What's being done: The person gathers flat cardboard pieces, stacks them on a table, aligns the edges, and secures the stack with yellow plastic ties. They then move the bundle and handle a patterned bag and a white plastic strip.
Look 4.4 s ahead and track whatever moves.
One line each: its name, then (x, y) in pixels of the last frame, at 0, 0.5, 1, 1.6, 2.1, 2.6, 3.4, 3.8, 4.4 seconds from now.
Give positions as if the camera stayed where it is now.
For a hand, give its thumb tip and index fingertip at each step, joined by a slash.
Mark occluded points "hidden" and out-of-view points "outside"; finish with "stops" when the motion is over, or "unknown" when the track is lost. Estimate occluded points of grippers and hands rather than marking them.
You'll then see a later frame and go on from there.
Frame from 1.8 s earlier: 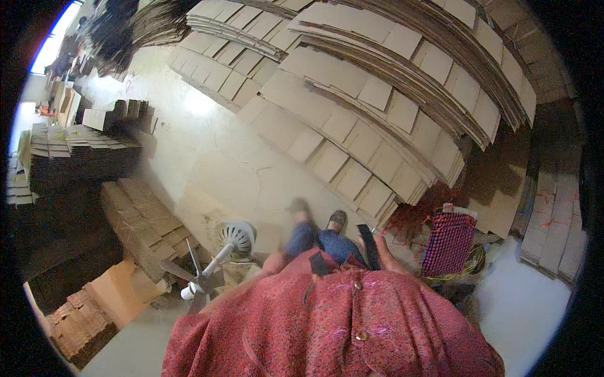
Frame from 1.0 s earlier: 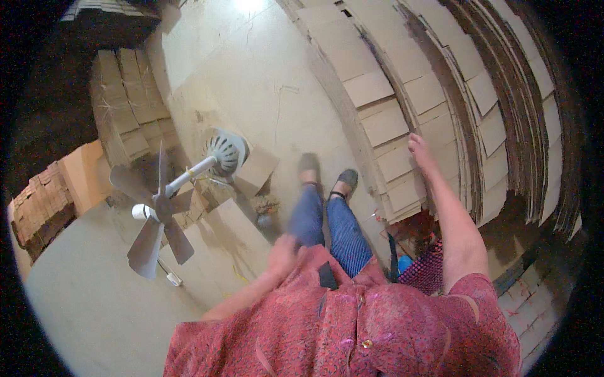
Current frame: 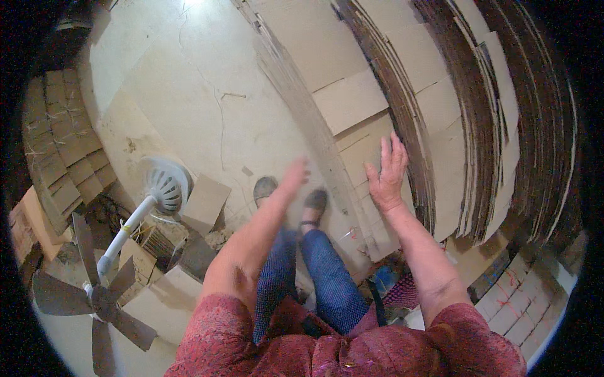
thick stack of flat cardboard pieces: (344, 108) (340, 115) (350, 117) (344, 119) (330, 121) (319, 125) (205, 102) (85, 323) hidden
left hand: (303, 155)/(307, 160) (286, 124)/(297, 128) (300, 123)/(301, 124) (295, 116)/(304, 116) (285, 133)/(291, 134) (291, 140)/(301, 138) (253, 198)/(262, 191) (263, 215)/(280, 192) unknown
right hand: (366, 164)/(385, 137) (363, 169)/(383, 140) (367, 174)/(391, 145) (367, 175)/(390, 144) (366, 197)/(389, 161) (372, 198)/(394, 160) (350, 328)/(395, 256) unknown

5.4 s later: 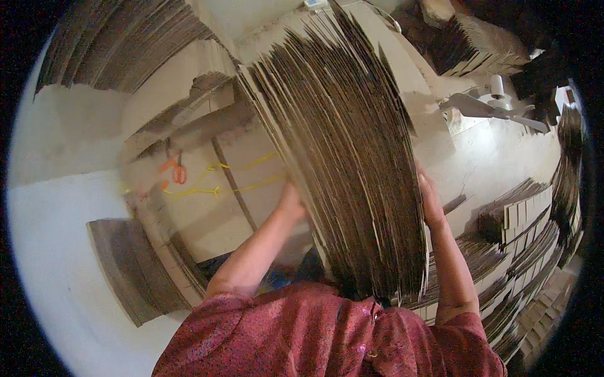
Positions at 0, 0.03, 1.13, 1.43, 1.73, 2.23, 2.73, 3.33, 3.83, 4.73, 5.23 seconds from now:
thick stack of flat cardboard pieces: (349, 165) (348, 166) (337, 160) (370, 160) (368, 158) (330, 152) (348, 148) (336, 144) (332, 135) stops
left hand: (301, 169)/(318, 169) (299, 169)/(316, 171) (284, 163)/(295, 170) (320, 159)/(327, 162) (334, 172)/(321, 160) (285, 158)/(283, 159) (308, 152)/(296, 154) (302, 159)/(288, 157) (270, 104)/(255, 86) (270, 104)/(265, 89) (275, 101)/(272, 84)
right hand: (421, 178)/(414, 159) (415, 175)/(408, 157) (396, 161)/(381, 161) (432, 160)/(413, 160) (426, 160)/(410, 162) (373, 134)/(367, 138) (385, 132)/(394, 125) (372, 145)/(392, 136) (380, 148)/(394, 140) stops

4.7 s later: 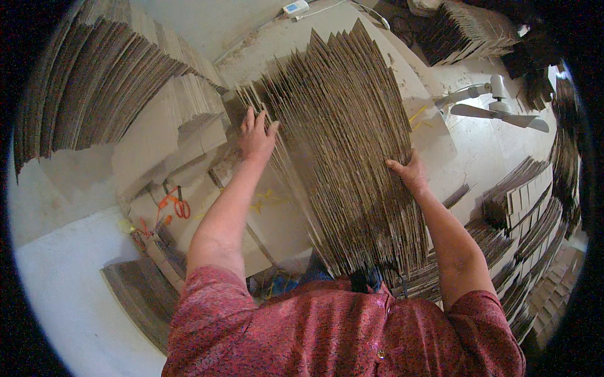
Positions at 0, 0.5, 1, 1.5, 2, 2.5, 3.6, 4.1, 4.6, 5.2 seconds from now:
left hand: (271, 127)/(263, 110) (276, 124)/(270, 105) (281, 120)/(282, 96) (284, 117)/(270, 98) (297, 107)/(280, 91) (299, 103)/(290, 86) (310, 94)/(311, 76) (317, 90)/(308, 71) (337, 78)/(316, 66) (330, 84)/(332, 68)

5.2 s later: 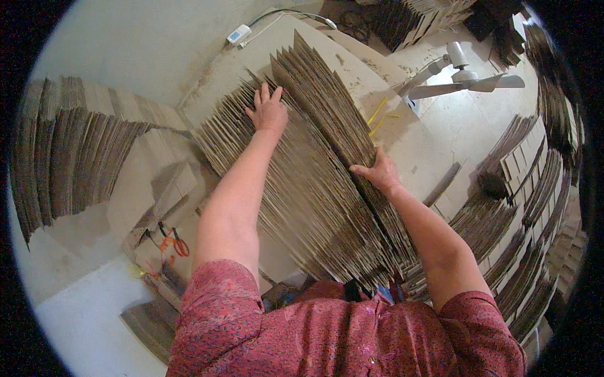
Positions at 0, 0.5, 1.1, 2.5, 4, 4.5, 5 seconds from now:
thick stack of flat cardboard pieces: (304, 168) (304, 169) (296, 187) (304, 178) (217, 123) (229, 128) (374, 101)
thin stack of flat cardboard pieces: hidden hidden (343, 126) (373, 137) stops
left hand: (280, 104)/(280, 88) (296, 101)/(275, 88) (284, 111)/(289, 98) (278, 209)/(284, 205) (234, 264)/(242, 237) (237, 257)/(252, 229) (239, 282)/(275, 233)
right hand: (353, 168)/(374, 152) (352, 168)/(374, 153) (362, 164)/(381, 147) (342, 144)/(336, 155) (369, 186)/(356, 157) (366, 192)/(353, 165) (435, 150)/(409, 130)

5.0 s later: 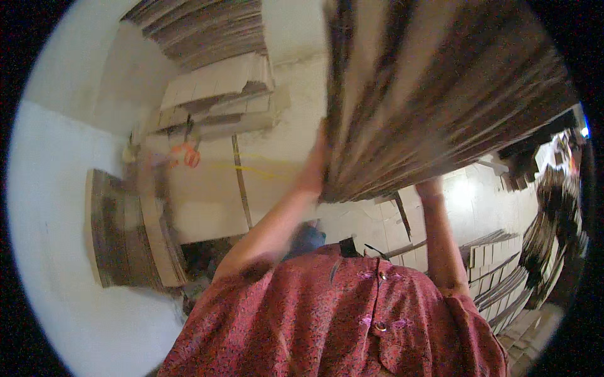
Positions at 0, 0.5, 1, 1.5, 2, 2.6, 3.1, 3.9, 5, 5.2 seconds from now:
thick stack of flat cardboard pieces: (415, 104) (379, 147) (320, 177) (321, 168) stops
left hand: (326, 132)/(352, 127) (312, 157)/(343, 159) (289, 166)/(301, 176) (315, 170)/(313, 153) (348, 163)/(350, 147) (342, 163)/(344, 149) (346, 163)/(346, 145) (347, 163)/(346, 146) (342, 157)/(338, 138) (336, 155)/(335, 139)
right hand: (431, 156)/(420, 145) (421, 166)/(411, 163) (349, 175)/(352, 183) (348, 178)/(353, 182) (359, 178)/(364, 178) (362, 170)/(368, 162) (354, 159)/(365, 150) (356, 178)/(364, 160) (343, 182)/(372, 164) (345, 182)/(372, 165)

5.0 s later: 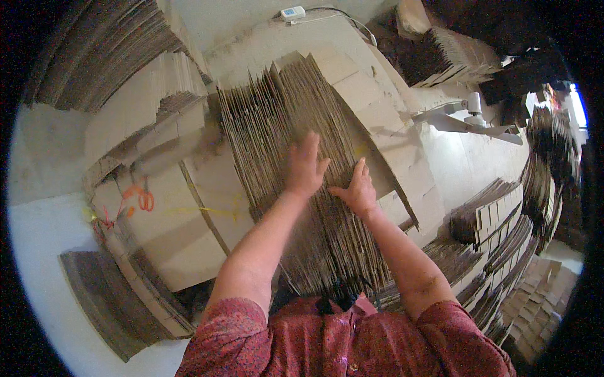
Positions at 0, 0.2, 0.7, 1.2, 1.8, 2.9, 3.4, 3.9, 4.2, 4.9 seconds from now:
thick stack of flat cardboard pieces: (307, 179) (303, 179) (301, 175) (303, 176) (294, 182) (290, 184) (293, 185) (298, 184) (295, 185) (313, 185)
left hand: (326, 159)/(316, 136) (317, 157)/(312, 136) (323, 157)/(312, 137) (330, 157)/(315, 134) (290, 185)/(280, 167) (303, 182)/(289, 178) (292, 189)/(274, 175) (302, 187)/(294, 180) (300, 189)/(292, 176) (274, 194)/(269, 193)
right hand: (333, 191)/(366, 158) (335, 190)/(367, 160) (333, 180)/(358, 148) (324, 178)/(353, 145) (309, 188)/(345, 149) (313, 188)/(345, 146) (313, 186)/(346, 146) (312, 185)/(346, 146) (306, 187)/(341, 148) unknown

